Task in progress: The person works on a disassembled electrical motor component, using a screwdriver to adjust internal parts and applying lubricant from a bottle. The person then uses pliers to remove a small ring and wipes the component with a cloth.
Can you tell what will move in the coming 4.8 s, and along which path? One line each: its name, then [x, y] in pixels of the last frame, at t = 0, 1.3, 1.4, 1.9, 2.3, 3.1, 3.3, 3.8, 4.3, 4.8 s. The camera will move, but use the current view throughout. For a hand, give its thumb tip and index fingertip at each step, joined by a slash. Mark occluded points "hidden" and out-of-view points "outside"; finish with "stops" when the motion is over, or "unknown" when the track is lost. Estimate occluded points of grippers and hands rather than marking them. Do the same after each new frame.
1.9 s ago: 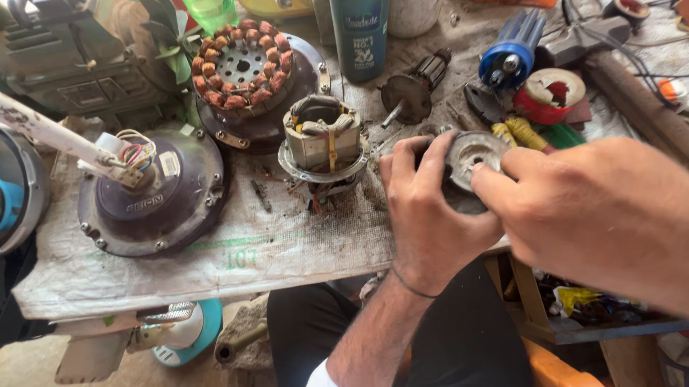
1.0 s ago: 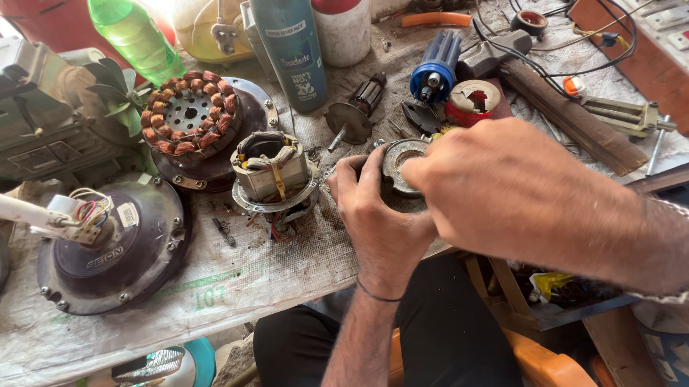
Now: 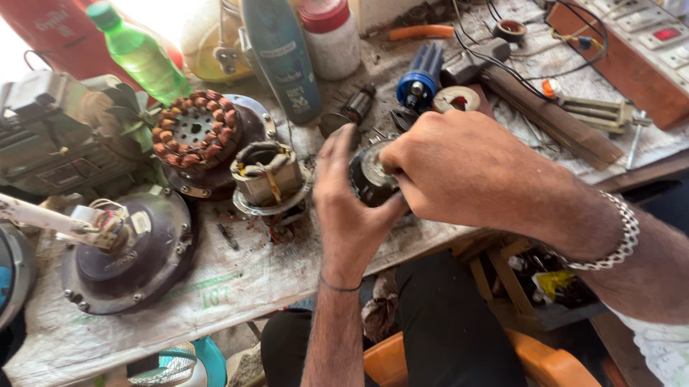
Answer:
metal motor housing with round end cap: [374, 175] [375, 175] [371, 173] [372, 150] [389, 168] [382, 183] [379, 182] [365, 180] [369, 194] [374, 192]
thin flat metal tool: hidden hidden hidden hidden [424, 167] [439, 156] [400, 174] [396, 180] [391, 186] [387, 193]
left hand: [410, 182]/[351, 127] [408, 183]/[363, 143] [405, 182]/[359, 146] [431, 181]/[374, 165] [424, 182]/[365, 135] [417, 196]/[363, 161] [415, 190]/[361, 161] [396, 184]/[349, 162] [418, 209]/[338, 175] [410, 204]/[354, 162]
right hand: [416, 174]/[411, 180] [418, 177]/[407, 176] [419, 176]/[414, 176] [404, 147]/[409, 153] [418, 178]/[405, 163] [435, 173]/[420, 170] [411, 177]/[402, 171] [398, 187]/[392, 177] [405, 186]/[411, 183] [412, 193]/[412, 199]

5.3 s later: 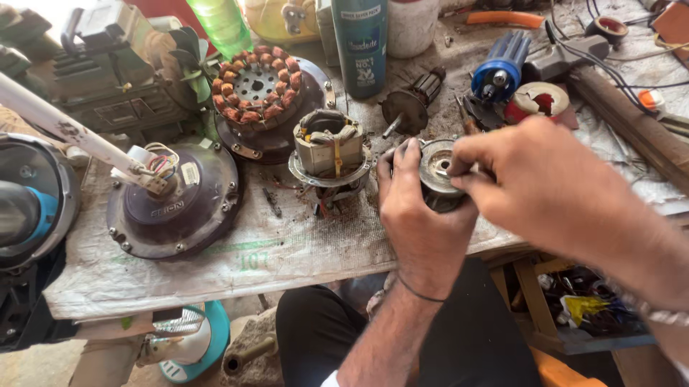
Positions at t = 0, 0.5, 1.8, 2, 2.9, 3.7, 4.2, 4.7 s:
metal motor housing with round end cap: [440, 175] [458, 176] [457, 159] [450, 157] [448, 163] [458, 157] [452, 163] [499, 110]
thin flat metal tool: [447, 175] hidden [469, 161] [455, 160] [453, 163] [484, 133] [494, 139] hidden
left hand: [466, 174]/[414, 140] [502, 202]/[415, 135] [503, 181]/[444, 114] [487, 168]/[436, 117] [467, 166]/[430, 131] [505, 186]/[424, 144] [483, 175]/[426, 145] [462, 181]/[414, 123]
right hand: [471, 180]/[472, 187] [491, 170]/[480, 152] [507, 152]/[488, 158] [497, 151]/[479, 155] [484, 165]/[492, 180] [502, 147]/[505, 133] [508, 152]/[508, 160] [569, 106]/[562, 83]

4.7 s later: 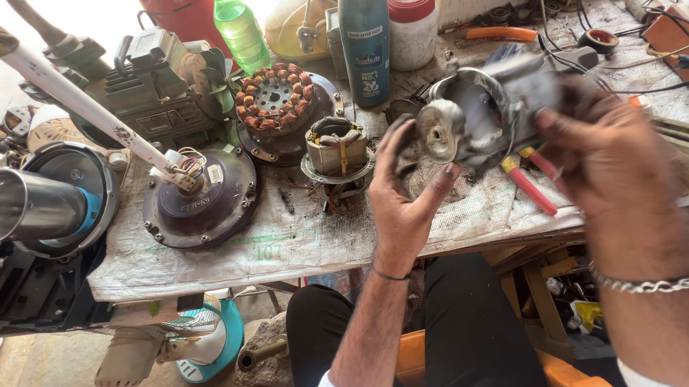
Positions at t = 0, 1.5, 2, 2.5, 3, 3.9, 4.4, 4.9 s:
metal motor housing with round end cap: [490, 113] [548, 74] [459, 185] [449, 179] stops
thin flat metal tool: hidden hidden [534, 139] [542, 156] [506, 133] [489, 117] [474, 127] [485, 126]
left hand: [455, 171]/[415, 123] [455, 188]/[406, 144] [466, 187]/[436, 155] [447, 182]/[429, 148] [449, 192]/[428, 148] [453, 188]/[430, 151] [477, 194]/[434, 151] [477, 195]/[436, 150]
right hand: [548, 107]/[544, 89] [578, 112]/[570, 85] [520, 166]/[513, 154] [519, 155]/[531, 123] [497, 133]/[519, 100] [492, 100]/[495, 89] [474, 115]/[474, 99] [493, 111]/[495, 103]

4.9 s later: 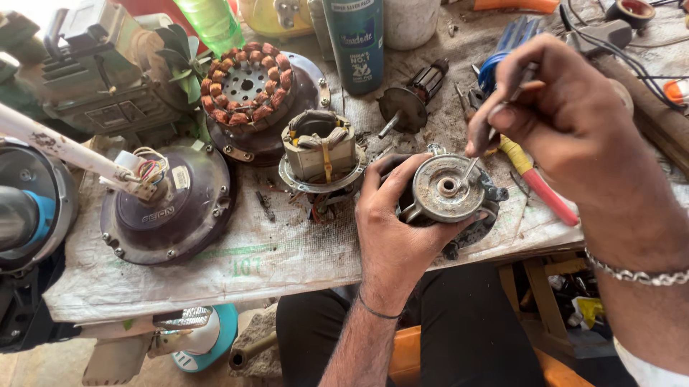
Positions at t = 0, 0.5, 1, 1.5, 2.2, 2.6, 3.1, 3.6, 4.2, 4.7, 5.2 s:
metal motor housing with round end cap: [449, 195] [450, 193] [448, 191] [448, 195] [451, 197] [452, 198] [454, 197] [453, 195] [449, 196] [468, 194] [462, 137]
thin flat metal tool: [493, 131] [500, 136] [483, 124] [516, 175] [533, 185] [512, 152] [496, 173] [512, 155] [517, 211] [616, 147] outside
left hand: [481, 214]/[433, 157] [480, 215]/[432, 156] [478, 210]/[430, 157] [478, 214]/[433, 159] [485, 219]/[434, 160] [487, 222]/[436, 161] [485, 219]/[437, 159] [490, 223]/[439, 160] [482, 231]/[426, 156] [484, 234]/[414, 139] [448, 200]/[449, 94]
right hand: [504, 113]/[508, 104] [504, 117]/[513, 100] [482, 108]/[495, 98] [529, 157]/[544, 156] [542, 174]/[569, 158] [511, 153]/[515, 145] [501, 165]/[507, 153] [522, 149]/[527, 134] [496, 210]/[519, 211] [622, 155]/[631, 162] outside

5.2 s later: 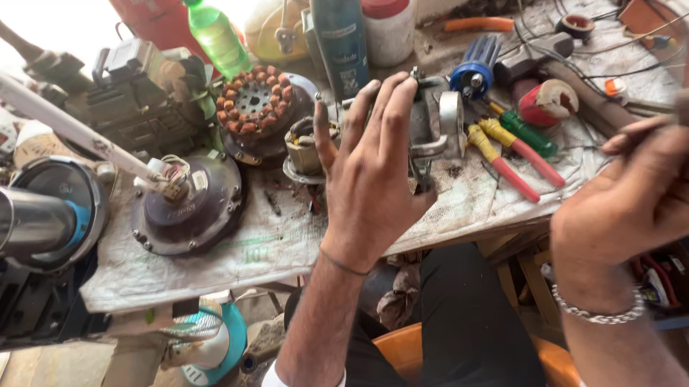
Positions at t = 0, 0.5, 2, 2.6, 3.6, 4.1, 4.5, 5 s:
metal motor housing with round end cap: [425, 127] [419, 134] [414, 171] [424, 175] stops
thin flat metal tool: [646, 131] [641, 150] [466, 143] [488, 141] [496, 117] [429, 120] [402, 129] [402, 129]
left hand: [423, 182]/[408, 92] [437, 190]/[404, 99] [452, 189]/[377, 135] [450, 199]/[384, 153] [451, 198]/[406, 159] [447, 191]/[424, 161] [445, 190]/[401, 151] [445, 193]/[389, 150]
right hand: [639, 118]/[617, 122] [507, 181]/[499, 188] [475, 142]/[486, 133] [497, 144]/[516, 142] [501, 118]/[508, 121] [442, 128]/[445, 113] unknown

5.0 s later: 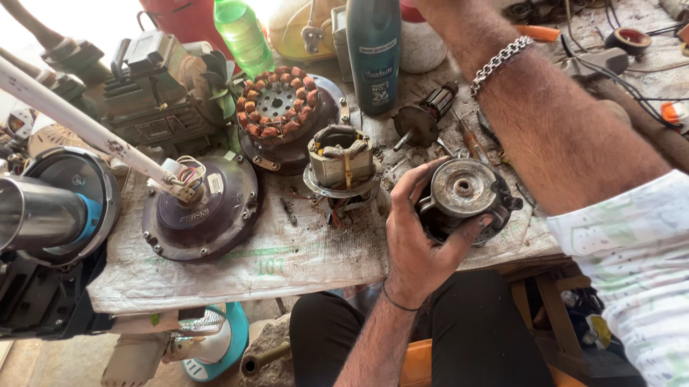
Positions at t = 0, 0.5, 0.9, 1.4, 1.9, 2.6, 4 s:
blue oil bottle: [374, 55] [375, 51] [484, 47] [568, 92] [550, 101] [545, 101] [569, 101]
left hand: [490, 220]/[430, 168] [490, 222]/[430, 171] [491, 220]/[427, 167] [493, 216]/[425, 162] [493, 217]/[423, 161] stops
right hand: [353, 23]/outside [347, 48]/[365, 4] [481, 84]/[505, 21] [553, 138]/[546, 103] [547, 141]/[523, 100] [555, 136]/[524, 102] [556, 142]/[527, 109]

